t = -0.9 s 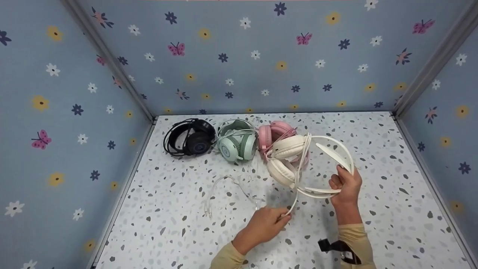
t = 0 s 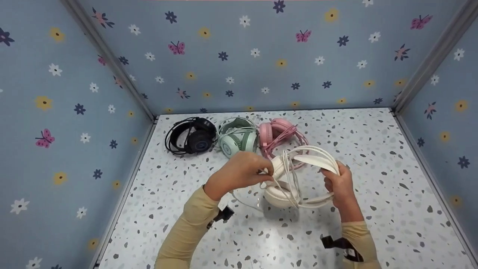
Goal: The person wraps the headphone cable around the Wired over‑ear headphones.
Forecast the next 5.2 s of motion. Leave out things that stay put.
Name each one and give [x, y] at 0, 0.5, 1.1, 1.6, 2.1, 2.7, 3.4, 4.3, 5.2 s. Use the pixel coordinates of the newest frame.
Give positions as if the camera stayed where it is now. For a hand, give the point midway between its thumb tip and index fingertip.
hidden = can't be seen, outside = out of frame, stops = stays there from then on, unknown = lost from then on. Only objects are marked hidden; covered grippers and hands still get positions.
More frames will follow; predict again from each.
white wired over-ear headphones: [297, 179] [297, 184] [296, 193] [297, 180] [297, 172] [303, 161] [297, 170] [286, 192] [291, 189]
left hand: [266, 176] [268, 161] [259, 156] [266, 172] unknown
right hand: [316, 166] [315, 167] [321, 173] [328, 167] [332, 166] [330, 159] [321, 163] [304, 174] [308, 174]

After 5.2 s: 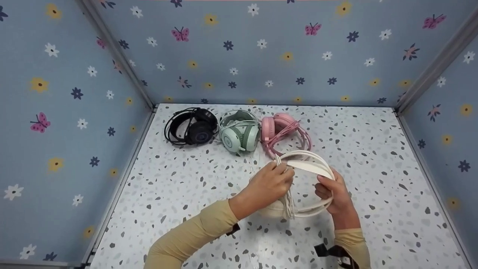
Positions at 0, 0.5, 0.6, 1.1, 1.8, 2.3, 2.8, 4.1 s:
white wired over-ear headphones: [294, 185] [296, 183] [296, 183] [295, 187] [300, 183] [316, 163] [334, 141] [347, 135]
left hand: [281, 176] [286, 186] [288, 185] [284, 192] [288, 189] [275, 201] [265, 209] [266, 219]
right hand: [312, 172] [315, 171] [315, 171] [315, 174] [321, 172] [342, 159] [359, 140] [360, 147]

